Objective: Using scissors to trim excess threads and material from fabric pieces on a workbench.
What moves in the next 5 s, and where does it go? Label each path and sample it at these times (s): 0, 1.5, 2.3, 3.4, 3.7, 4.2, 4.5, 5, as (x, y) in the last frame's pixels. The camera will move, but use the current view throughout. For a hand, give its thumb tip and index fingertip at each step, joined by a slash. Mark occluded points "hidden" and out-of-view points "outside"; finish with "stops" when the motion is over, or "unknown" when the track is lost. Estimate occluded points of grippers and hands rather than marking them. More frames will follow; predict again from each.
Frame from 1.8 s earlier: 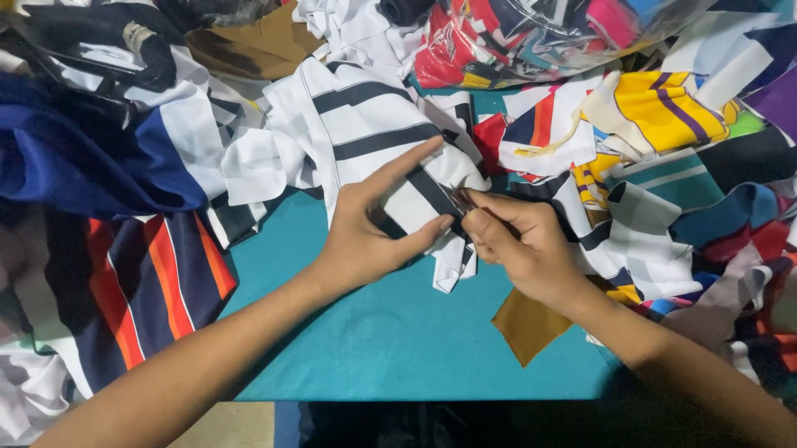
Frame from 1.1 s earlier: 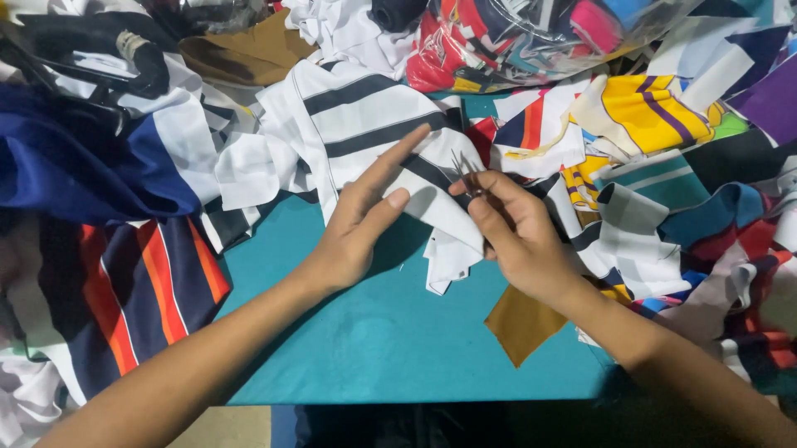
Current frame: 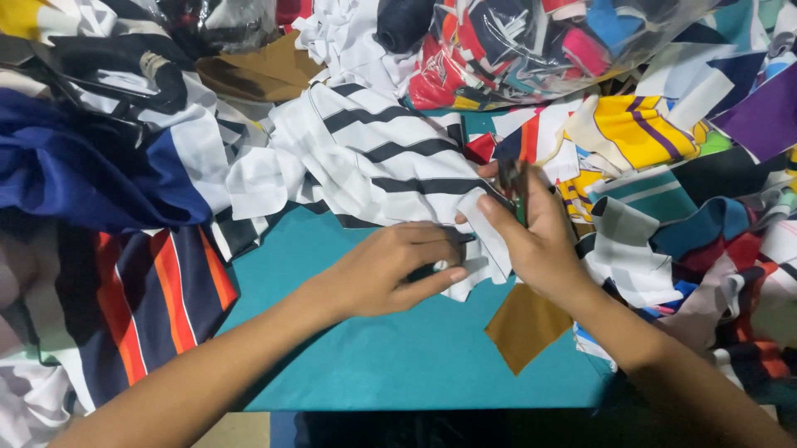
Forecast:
small red and green thread snips: (514, 189) (518, 184) (486, 207) (459, 214) (445, 221) stops
left hand: (465, 266)/(451, 274) (430, 220)/(387, 209) (427, 213)/(435, 182) (423, 204)/(418, 171) (432, 214)/(425, 176) (432, 218)/(426, 179) (436, 217)/(431, 179) (437, 217)/(433, 180)
right hand: (484, 197)/(487, 171) (473, 190)/(482, 179) (449, 217)/(452, 194) (469, 216)/(458, 253) (461, 224)/(453, 252) (466, 229)/(439, 209) stops

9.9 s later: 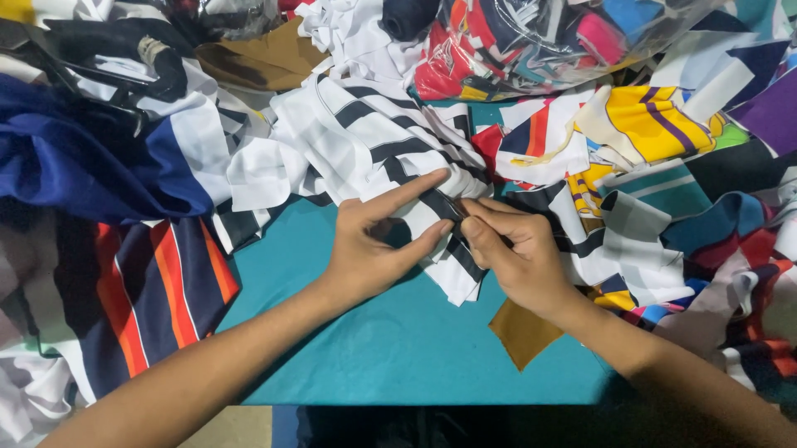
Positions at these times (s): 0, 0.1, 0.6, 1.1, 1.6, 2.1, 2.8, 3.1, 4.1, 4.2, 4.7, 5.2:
small red and green thread snips: (458, 210) (458, 211) (460, 210) (465, 216) (465, 215) (464, 214) (463, 212) (464, 212) (475, 207) (488, 216) (487, 218) (484, 222)
left hand: (448, 221)/(443, 172) (449, 222)/(444, 173) (446, 225)/(441, 174) (444, 222)/(441, 169) (443, 222)/(439, 165) (445, 223)/(443, 164) (449, 227)/(447, 166) (449, 230)/(449, 165) (432, 201)/(428, 149) (438, 208)/(427, 156) (415, 185)/(404, 146) (390, 171)/(401, 138)
right hand: (470, 221)/(446, 198) (470, 221)/(446, 199) (472, 221)/(449, 200) (474, 220)/(444, 216) (476, 218)/(446, 216) (473, 219)/(445, 210) (472, 218)/(445, 204) (472, 219)/(442, 206) (470, 217)/(447, 211) (462, 224)/(454, 220) (458, 245)/(477, 256) (464, 241)/(458, 241)

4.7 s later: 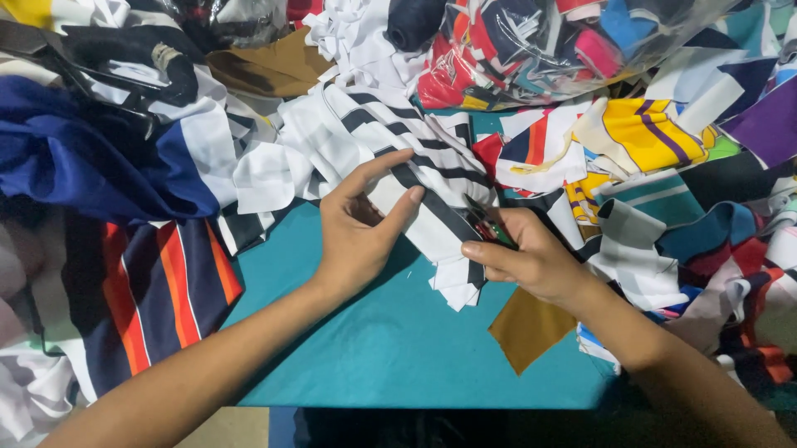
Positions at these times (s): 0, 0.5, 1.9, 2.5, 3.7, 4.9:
small red and green thread snips: (488, 224) (485, 228) (465, 213) stops
left hand: (419, 190)/(410, 153) (395, 177)/(407, 145) (426, 206)/(425, 154) (438, 217)/(442, 165) (440, 219)/(442, 163) (440, 220)/(438, 160)
right hand: (460, 250)/(479, 260) (466, 246)/(460, 245) (474, 207)/(475, 262) stops

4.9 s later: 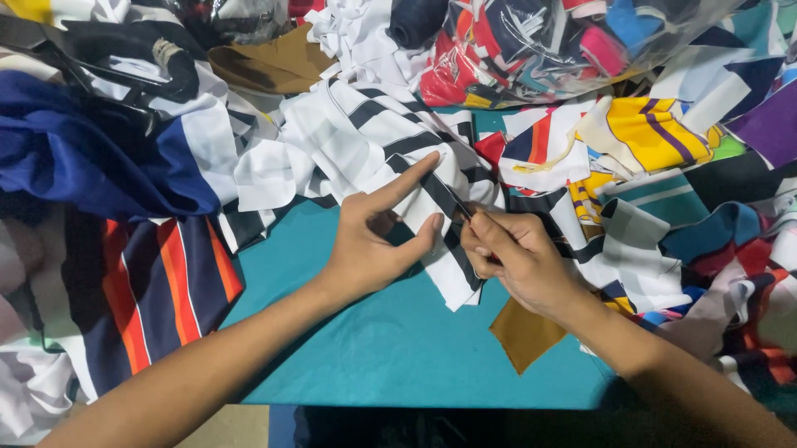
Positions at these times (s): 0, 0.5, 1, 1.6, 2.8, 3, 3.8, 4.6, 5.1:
left hand: (442, 218)/(440, 157) (442, 217)/(440, 156) (441, 219)/(443, 157) (441, 221)/(444, 161) (441, 222)/(444, 163) (441, 224)/(444, 166) (444, 228)/(448, 170) stops

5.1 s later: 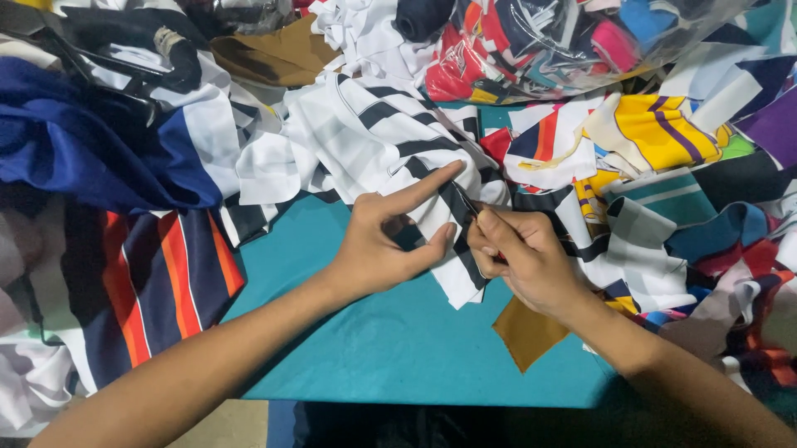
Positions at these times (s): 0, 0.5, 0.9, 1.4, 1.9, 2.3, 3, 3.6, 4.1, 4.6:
white fabric with black stripes: (405, 156) (405, 155) (405, 156) (405, 157) (404, 157) (404, 157) (397, 152) (399, 151) (415, 162) (421, 168)
small red and green thread snips: (470, 204) (470, 204) (471, 204) (471, 205) (470, 205) (471, 205) (476, 204) (479, 200) (502, 204) (542, 176)
left hand: (451, 228)/(457, 170) (452, 229)/(460, 172) (453, 231)/(458, 170) (454, 233)/(460, 172) (454, 235)/(460, 174) (452, 234)/(457, 171) (424, 199)/(431, 137) (417, 175)/(426, 117) (383, 153)/(347, 88) (428, 191)/(416, 205)
right hand: (482, 208)/(492, 258) (482, 208)/(491, 256) (483, 209)/(493, 256) (483, 209)/(492, 256) (483, 209)/(494, 257) (485, 209)/(491, 255) (492, 217)/(459, 197) (484, 211)/(455, 200) (501, 195)/(472, 190) (514, 187)/(505, 188)

